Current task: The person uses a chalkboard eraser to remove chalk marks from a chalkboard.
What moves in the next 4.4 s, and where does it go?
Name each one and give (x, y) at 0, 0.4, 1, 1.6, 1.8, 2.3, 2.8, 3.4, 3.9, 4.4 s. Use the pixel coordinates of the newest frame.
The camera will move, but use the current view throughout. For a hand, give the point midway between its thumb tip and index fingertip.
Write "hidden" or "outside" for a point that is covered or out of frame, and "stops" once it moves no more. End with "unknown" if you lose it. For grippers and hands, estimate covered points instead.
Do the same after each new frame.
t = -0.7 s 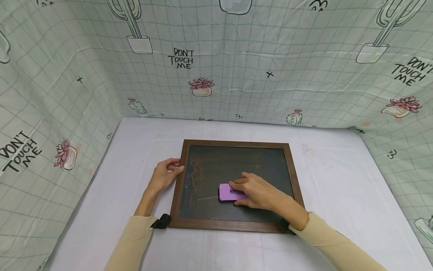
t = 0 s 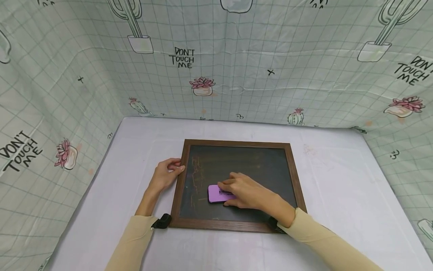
purple chalkboard eraser: (222, 193) (214, 194) (207, 196) (222, 194) (227, 194) (239, 192) (250, 192) (262, 192) (267, 187) (275, 178)
right hand: (222, 194) (215, 197) (209, 198) (223, 196) (228, 195) (240, 193) (251, 192) (263, 192) (267, 188) (273, 180)

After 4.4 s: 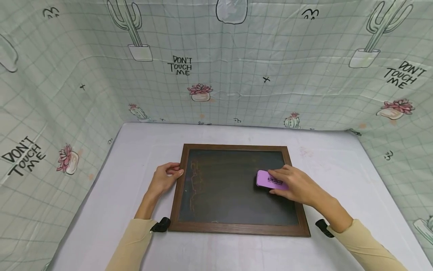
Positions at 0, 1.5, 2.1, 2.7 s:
purple chalkboard eraser: (272, 181) (297, 152) (308, 147) (314, 153)
right hand: (271, 182) (296, 154) (309, 148) (313, 151)

